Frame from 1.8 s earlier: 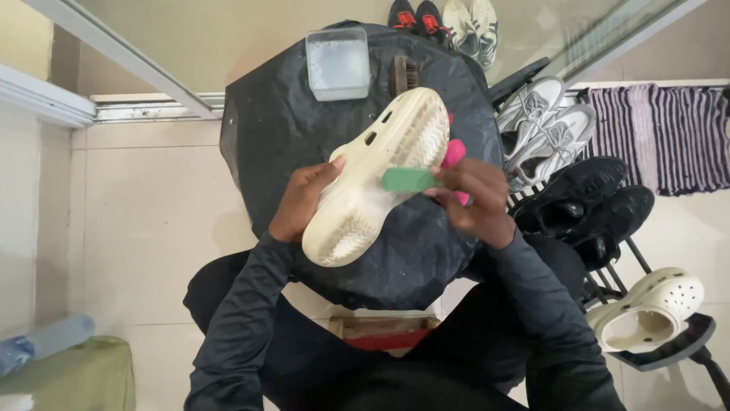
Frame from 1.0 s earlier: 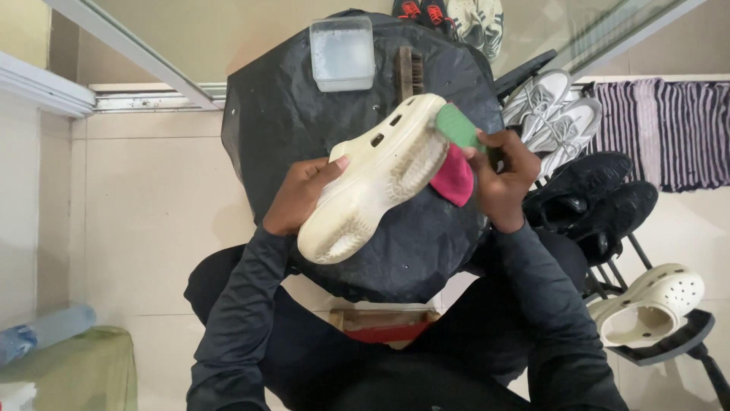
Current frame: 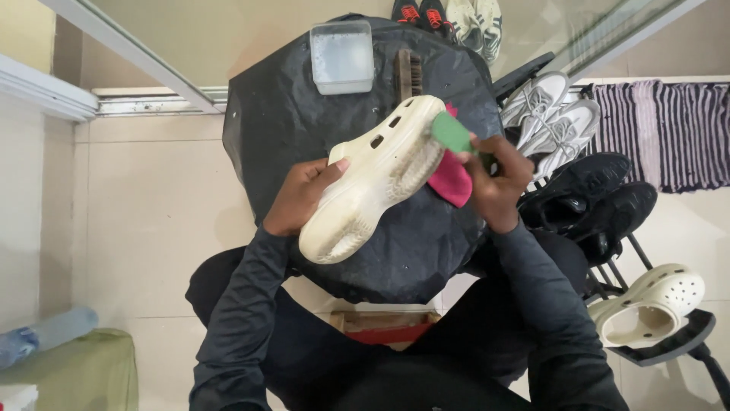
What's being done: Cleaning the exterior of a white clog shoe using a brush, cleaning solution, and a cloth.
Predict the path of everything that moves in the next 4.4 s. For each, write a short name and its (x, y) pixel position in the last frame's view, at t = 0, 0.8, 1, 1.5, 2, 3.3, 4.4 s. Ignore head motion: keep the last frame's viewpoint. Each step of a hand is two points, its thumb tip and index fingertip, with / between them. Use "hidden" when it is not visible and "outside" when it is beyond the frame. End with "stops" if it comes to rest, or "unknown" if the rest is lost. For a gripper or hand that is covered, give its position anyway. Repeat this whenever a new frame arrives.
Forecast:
green scrub brush: (459, 138) (429, 175) (457, 145) (431, 173) (444, 158) (430, 175) (441, 157)
right hand: (459, 148)/(473, 149) (436, 175)/(446, 184) (462, 149)/(473, 152) (441, 175)/(450, 177) (454, 158)/(461, 165) (432, 181)/(448, 179) (450, 160)/(458, 165)

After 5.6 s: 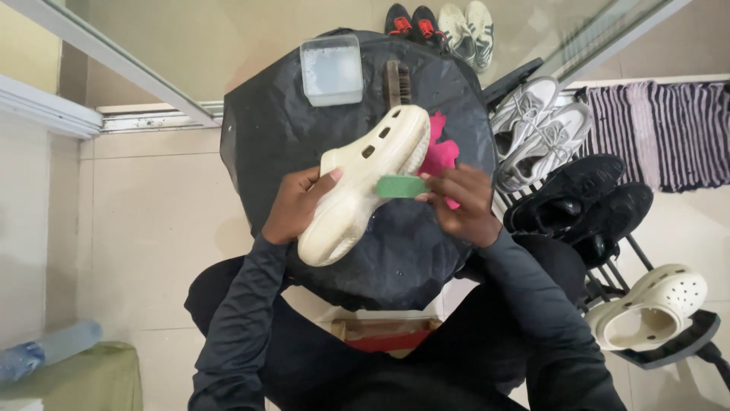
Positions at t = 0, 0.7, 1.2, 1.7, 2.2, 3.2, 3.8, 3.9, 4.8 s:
white clog shoe: (363, 185) (364, 184) (364, 181) (365, 183) (365, 184) (365, 182) (366, 183) (366, 183) (340, 194)
green scrub brush: (409, 187) (406, 193) (441, 155) (414, 185) (452, 143) (447, 150) (425, 171) (454, 143) (369, 66)
left hand: (340, 170)/(343, 188) (334, 171)/(335, 189) (345, 159)/(345, 185) (346, 163)/(342, 189) (345, 164)/(350, 186) (342, 164)/(347, 186) (344, 162)/(349, 186) (344, 165)/(348, 186) (322, 178)/(309, 204)
right hand: (416, 189)/(423, 188) (417, 196)/(422, 194) (445, 164)/(459, 162) (420, 191)/(431, 189) (453, 156)/(467, 155) (449, 161)/(465, 160) (437, 180)/(446, 176) (456, 155)/(470, 153) (379, 81)/(391, 71)

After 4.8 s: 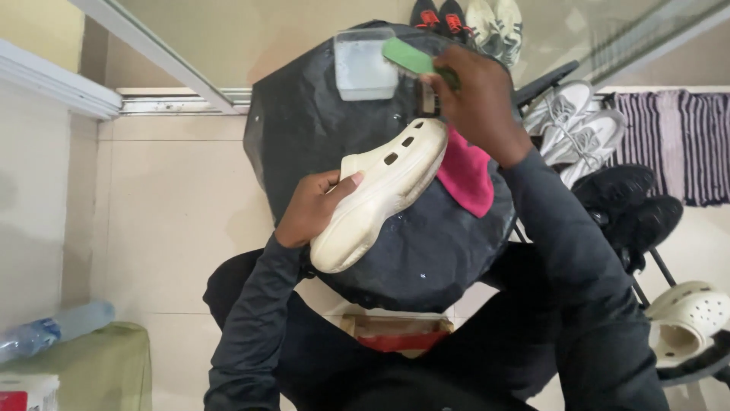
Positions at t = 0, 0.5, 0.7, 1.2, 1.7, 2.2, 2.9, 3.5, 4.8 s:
white clog shoe: (378, 194) (348, 188) (346, 188) (360, 183) (389, 187) (398, 186) (397, 187) stops
green scrub brush: (416, 62) (363, 49) (367, 50) (417, 40) (472, 151) (474, 150) (450, 175) (482, 144) (479, 150)
left hand: (360, 176)/(344, 201) (331, 173)/(319, 202) (328, 173)/(316, 202) (339, 165)/(320, 195) (376, 161)/(381, 183) (382, 162)/(386, 185) stops
right hand: (425, 78)/(439, 69) (368, 52)/(388, 58) (378, 57)/(389, 52) (432, 48)/(434, 74) (470, 162)/(483, 143) (478, 155)/(488, 153) (463, 178)/(467, 180) (483, 149)/(493, 145) (470, 160)/(489, 152)

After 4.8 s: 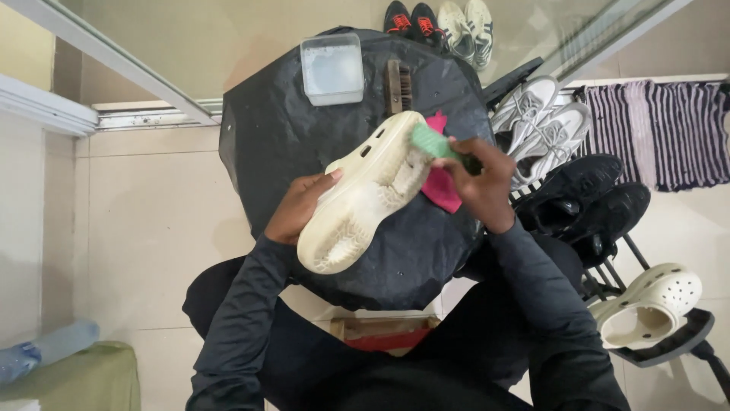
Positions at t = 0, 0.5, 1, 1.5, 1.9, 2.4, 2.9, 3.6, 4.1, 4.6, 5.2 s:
white clog shoe: (364, 193) (364, 191) (359, 182) (357, 179) (357, 179) (364, 189) (363, 185) (358, 190) (356, 187) (354, 187) (351, 177)
green scrub brush: (440, 147) (409, 185) (435, 152) (415, 178) (419, 170) (436, 159) (406, 188) (405, 189) (400, 198) (408, 185) (406, 188)
left hand: (347, 169)/(354, 187) (345, 168)/(355, 184) (341, 164)/(349, 185) (340, 159)/(344, 181) (336, 160)/(341, 183) (343, 167)/(349, 189) (342, 167)/(346, 187) (337, 167)/(343, 188) (337, 165)/(342, 188) (336, 165)/(341, 186) (333, 157)/(335, 183)
right hand: (432, 158)/(449, 149) (409, 197)/(420, 186) (429, 164)/(447, 152) (411, 189)/(424, 173) (420, 180)/(431, 170) (438, 171)/(445, 161) (408, 197)/(417, 192) (410, 196)/(416, 188) (412, 200)/(418, 200) (420, 190)/(423, 181) (406, 196)/(416, 183)

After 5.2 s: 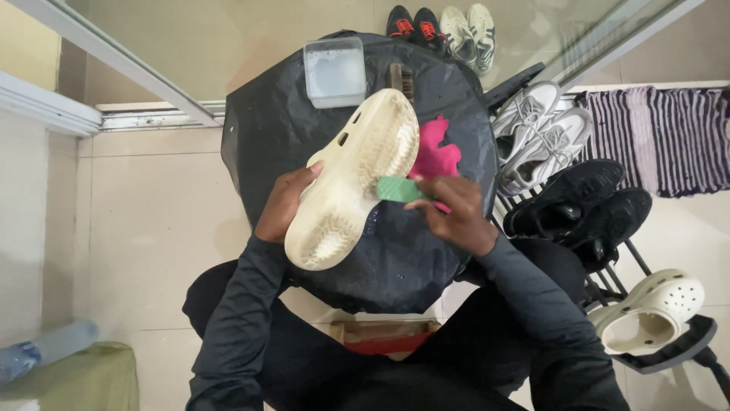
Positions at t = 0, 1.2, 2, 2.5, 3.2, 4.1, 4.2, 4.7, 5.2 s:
white clog shoe: (352, 179) (356, 165) (354, 167) (360, 173) (361, 177) stops
green scrub brush: (407, 191) (419, 165) (407, 185) (436, 155) (407, 190) (430, 168) (425, 171) (437, 160) (437, 156)
left hand: (335, 159)/(336, 185) (324, 151)/(344, 175) (322, 152)/(345, 174) (334, 158)/(350, 179) (340, 157)/(348, 188) stops
right hand: (407, 199)/(417, 185) (412, 176)/(430, 166) (404, 198)/(414, 185) (432, 168)/(448, 158) (408, 202)/(417, 189) (421, 182)/(441, 168) (420, 184)/(438, 168) (428, 172)/(447, 158) (435, 171)/(450, 161)

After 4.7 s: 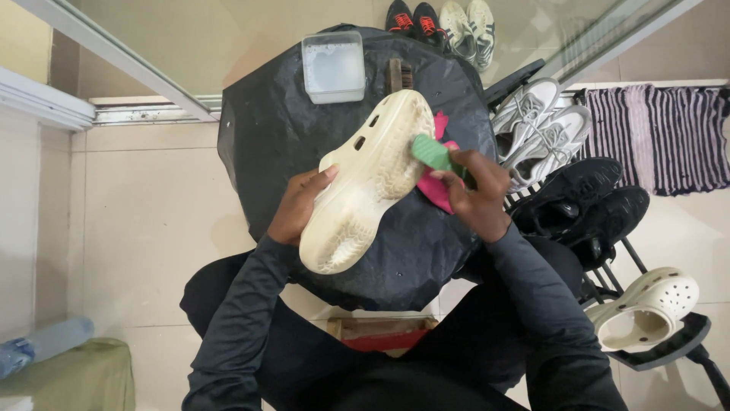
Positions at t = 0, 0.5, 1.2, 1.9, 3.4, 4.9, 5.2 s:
white clog shoe: (366, 183) (363, 179) (357, 176) (359, 175) (365, 186) (346, 170) (351, 177)
green scrub brush: (438, 156) (438, 152) (420, 180) (425, 174) (457, 126) (410, 171) (433, 141)
left hand: (347, 159)/(349, 186) (343, 159)/(345, 182) (337, 155)/(335, 183) (337, 153)/(337, 182) (348, 165)/(347, 186) (330, 166)/(332, 186) (335, 174)/(334, 195)
right hand: (429, 169)/(449, 155) (436, 168)/(452, 158) (417, 190)/(428, 176) (427, 183)/(435, 174) (454, 141)/(470, 134) (407, 184)/(418, 167) (429, 154)/(444, 140)

